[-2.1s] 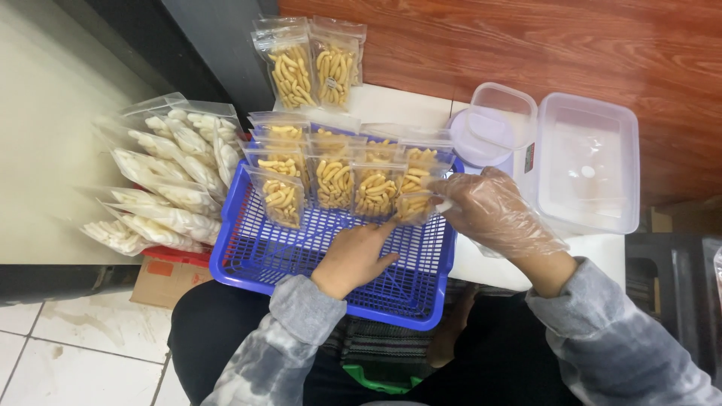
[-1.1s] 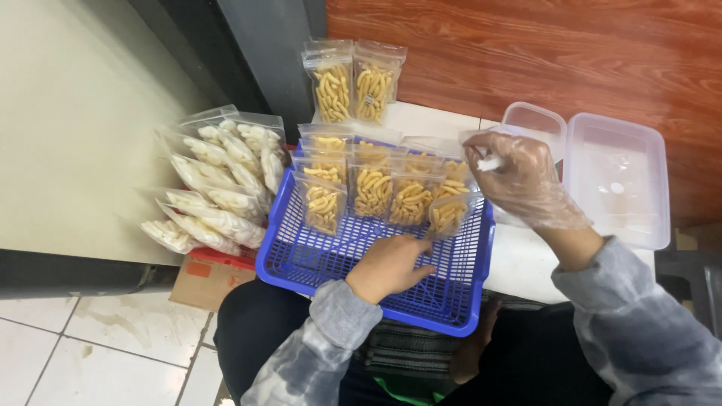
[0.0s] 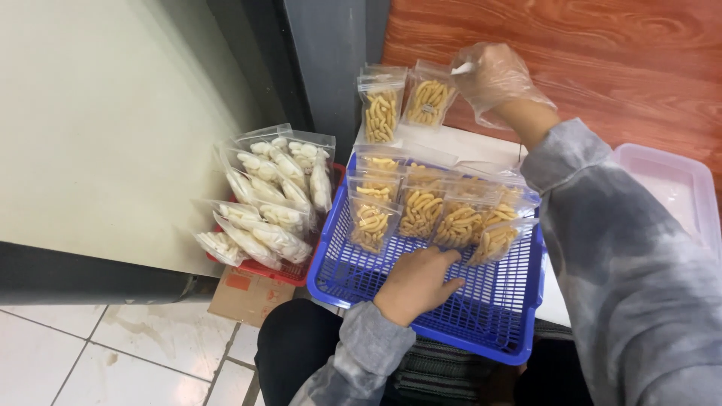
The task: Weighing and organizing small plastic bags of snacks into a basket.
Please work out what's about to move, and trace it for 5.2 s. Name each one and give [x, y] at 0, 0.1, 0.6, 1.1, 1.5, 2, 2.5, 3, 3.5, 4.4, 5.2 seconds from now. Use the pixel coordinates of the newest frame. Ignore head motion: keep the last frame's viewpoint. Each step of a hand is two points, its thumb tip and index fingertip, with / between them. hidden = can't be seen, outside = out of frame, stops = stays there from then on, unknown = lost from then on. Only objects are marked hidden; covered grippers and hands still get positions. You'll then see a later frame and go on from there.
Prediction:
clear zip bag of yellow snack sticks: [430, 97] [437, 88] [609, 110] [619, 152] [602, 182] [608, 177] [597, 175] [605, 150] [475, 256] [456, 253] [451, 237]
crumpled white tissue: [463, 69] [486, 60] [712, 93] [706, 152] [697, 178] [686, 190] [695, 196] [707, 204] [569, 250] [462, 208] [477, 192]
left hand: [457, 281]/[454, 257] [456, 280]/[454, 257] [456, 279]/[453, 257] [458, 281]/[453, 261] [461, 277]/[459, 260] [464, 276]/[462, 261] [470, 292]/[466, 274] [506, 275]/[498, 250] [496, 263]/[492, 242] [485, 258]/[453, 215] [477, 244]/[453, 207]
right hand: [451, 80]/[456, 74] [474, 70]/[475, 62] [689, 86]/[690, 82] [684, 145]/[684, 141] [679, 181]/[666, 174] [664, 184]/[660, 175] [600, 220]/[614, 177] [700, 151]/[688, 141] [537, 238]/[519, 226] [479, 211]/[474, 206] [463, 203]/[470, 193]

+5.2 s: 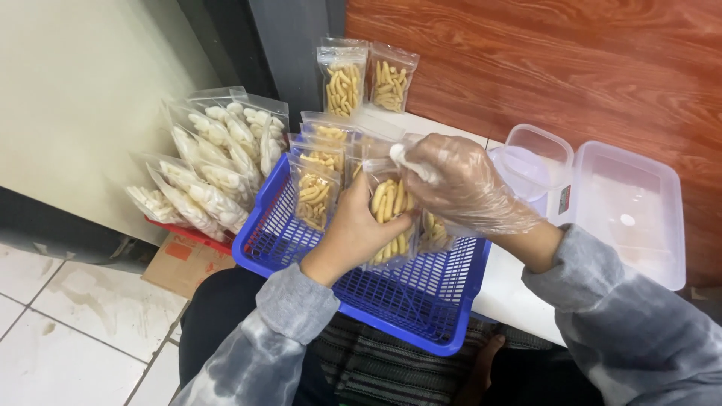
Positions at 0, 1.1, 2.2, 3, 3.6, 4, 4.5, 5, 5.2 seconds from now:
clear zip bag of yellow snack sticks: [389, 212] [392, 206] [387, 208] [387, 208] [396, 204] [373, 199] [373, 201] [372, 198] [377, 217]
crumpled white tissue: [411, 161] [417, 152] [401, 163] [396, 176] [415, 154] [396, 192] [386, 215] [361, 260] [382, 205]
left hand: [412, 219]/[392, 179] [426, 209]/[408, 171] [417, 206]/[400, 173] [416, 213]/[401, 186] [407, 205]/[396, 163] [346, 151]/[395, 146] [338, 150]/[398, 164] [340, 153]/[392, 164] [360, 144]/[395, 159]
right hand: [396, 172]/[402, 161] [406, 164]/[410, 146] [391, 179]/[395, 164] [390, 186]/[380, 168] [409, 169]/[399, 147] [396, 200]/[384, 184] [388, 222]/[369, 207] [373, 264]/[355, 263] [390, 215]/[369, 201]

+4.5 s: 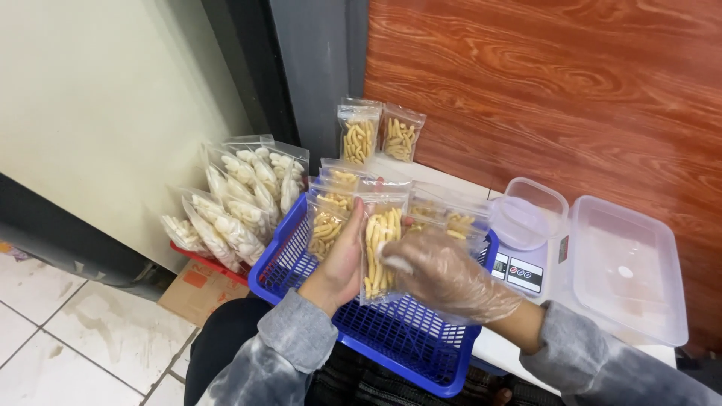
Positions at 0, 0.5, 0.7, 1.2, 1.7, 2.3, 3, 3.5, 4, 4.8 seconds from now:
clear zip bag of yellow snack sticks: [382, 246] [382, 243] [385, 260] [382, 267] [378, 248] [383, 253] [383, 254] [393, 272] [394, 284] [389, 262]
crumpled white tissue: [394, 259] [368, 300] [391, 250] [392, 267] [393, 264] [402, 282] [394, 243] [403, 219] [391, 230] [408, 230]
left hand: [354, 199]/[406, 214] [356, 201]/[401, 213] [374, 195]/[404, 209] [364, 197]/[419, 212] [354, 200]/[406, 216] [367, 200]/[415, 225] [369, 210]/[401, 223] [398, 241]/[415, 225] [395, 241]/[429, 247] [383, 215]/[358, 182]
right hand: [395, 267]/[379, 251] [380, 304]/[362, 303] [398, 260]/[378, 245] [397, 276]/[379, 265] [395, 279]/[385, 271] [391, 299]/[396, 286] [397, 259]/[390, 250] [409, 233]/[403, 226] [399, 245]/[390, 234] [398, 233]/[398, 220]

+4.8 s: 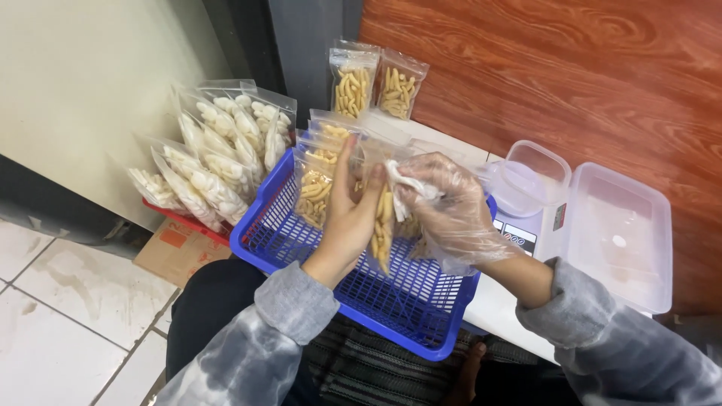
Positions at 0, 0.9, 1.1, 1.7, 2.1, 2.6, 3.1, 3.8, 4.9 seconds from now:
clear zip bag of yellow snack sticks: [384, 220] [381, 223] [378, 225] [379, 216] [369, 220] [346, 190] [355, 188] [367, 215] [439, 246]
crumpled white tissue: [406, 186] [386, 173] [378, 180] [399, 156] [375, 194] [355, 257] [365, 237] [446, 148] [481, 142]
left hand: [380, 169]/[352, 131] [346, 152]/[389, 140] [356, 152]/[403, 148] [354, 149]/[391, 139] [356, 148]/[382, 129] [298, 140]/[321, 118] [297, 132]/[336, 109] [363, 151]/[407, 150] [423, 272]/[448, 230]
right hand: [395, 190]/[396, 174] [391, 182]/[379, 175] [377, 196]/[364, 184] [399, 179]/[388, 164] [378, 208]/[367, 197] [365, 263]/[350, 258] [379, 247]/[368, 243] [441, 148]/[441, 140] [469, 150]/[481, 139]

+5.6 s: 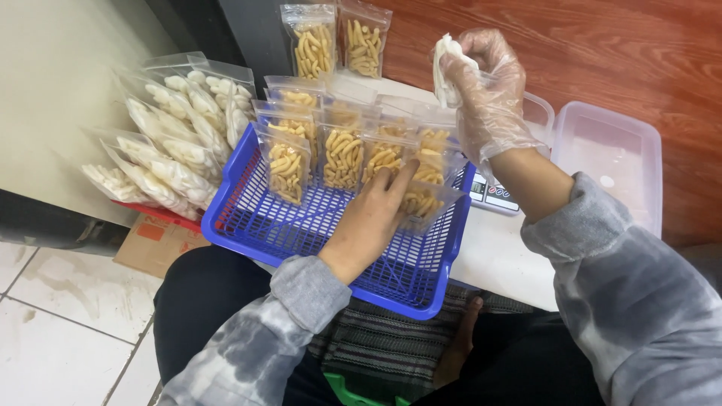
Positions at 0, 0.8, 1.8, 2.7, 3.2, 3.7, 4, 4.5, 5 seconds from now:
clear zip bag of yellow snack sticks: [312, 46] [312, 46] [312, 46] [311, 48] [332, 21] [364, 138] [399, 166] [409, 139] [398, 172]
crumpled white tissue: [450, 65] hidden hidden hidden outside [484, 97] [461, 107] [430, 121] [404, 133]
left hand: [398, 209]/[413, 159] [396, 207]/[394, 159] [376, 221]/[384, 149] [380, 225]/[386, 148] [370, 201]/[359, 127] [380, 175]/[302, 87] [410, 197]/[406, 175] [424, 173]/[415, 125] [414, 208]/[413, 128]
right hand: [447, 65]/[464, 58] [457, 43]/[431, 32] [315, 16]/outside [319, 33]/[327, 24] outside [431, 93]/[426, 84] [488, 140]/[494, 114] [474, 126]/[458, 129] [408, 138]/[396, 107]

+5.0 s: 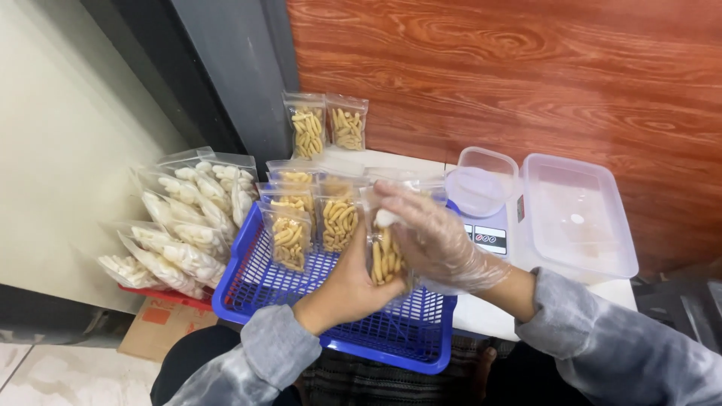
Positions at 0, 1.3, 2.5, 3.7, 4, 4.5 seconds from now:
clear zip bag of yellow snack sticks: [387, 248] [374, 228] [384, 235] [358, 224] [363, 230] [362, 232]
crumpled white tissue: [387, 218] [370, 247] [407, 180] [358, 230] [358, 247] [383, 227]
left hand: [406, 281]/[394, 211] [397, 267]/[381, 191] [384, 261]/[384, 189] [329, 198]/[365, 177] [336, 203]/[374, 185] [342, 203]/[379, 185]
right hand: [391, 220]/[377, 198] [381, 246]/[374, 233] [402, 188]/[405, 178] [371, 223]/[359, 216] [375, 239]/[361, 231] [386, 226]/[382, 220]

